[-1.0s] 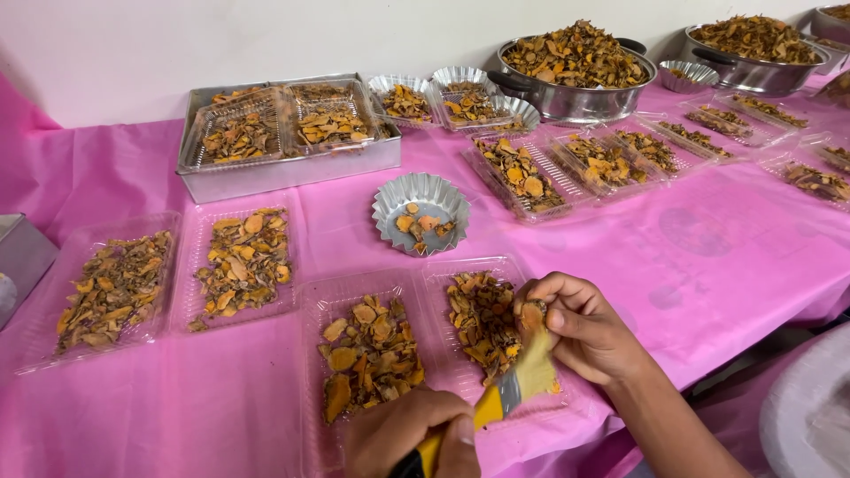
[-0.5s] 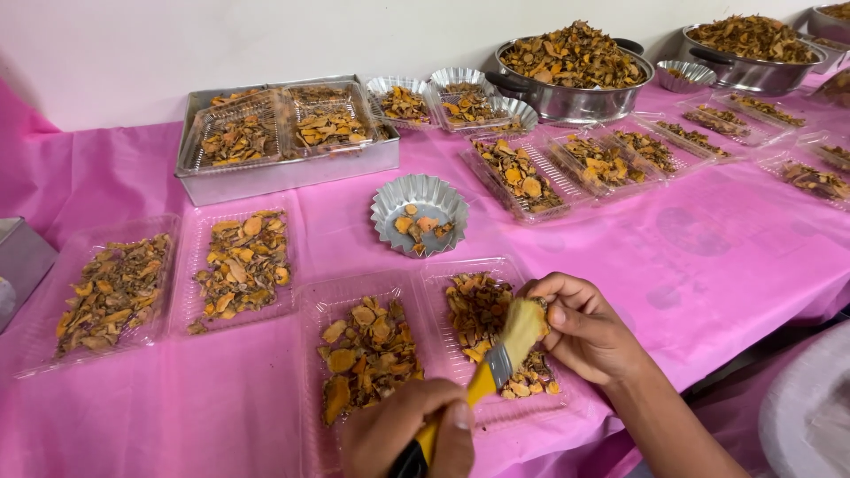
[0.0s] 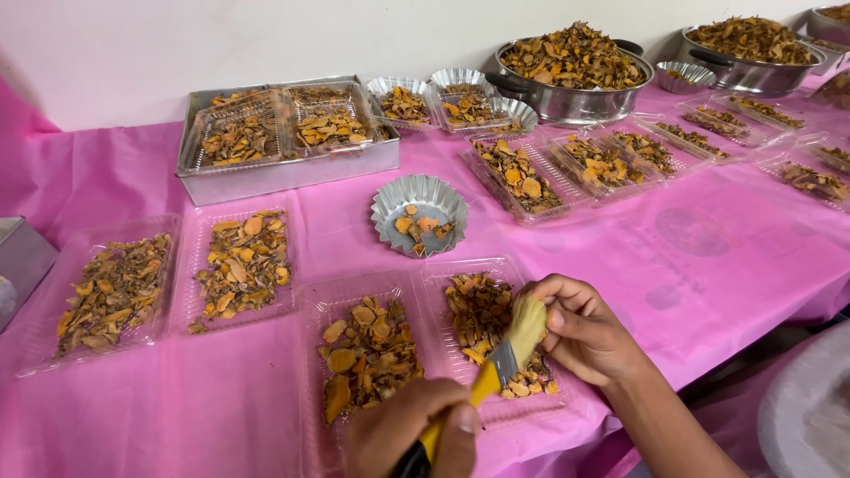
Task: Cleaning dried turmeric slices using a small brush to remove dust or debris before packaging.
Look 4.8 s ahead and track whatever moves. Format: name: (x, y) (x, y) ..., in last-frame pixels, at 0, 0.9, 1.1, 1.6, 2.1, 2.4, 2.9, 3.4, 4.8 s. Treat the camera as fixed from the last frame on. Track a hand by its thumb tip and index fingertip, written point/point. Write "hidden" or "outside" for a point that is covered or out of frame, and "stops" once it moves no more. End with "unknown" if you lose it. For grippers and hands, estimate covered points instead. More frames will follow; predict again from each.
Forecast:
yellow-handled paintbrush: (486, 381) (484, 398) (484, 390) (480, 382) (479, 398) (474, 399) (482, 404) (485, 389) (476, 390)
left hand: (469, 409)/(475, 414) (458, 415)/(471, 421) (473, 415)/(476, 434) (457, 406)/(466, 407) (456, 415)/(466, 424) (457, 416)/(462, 426) (458, 410)/(468, 421) stops

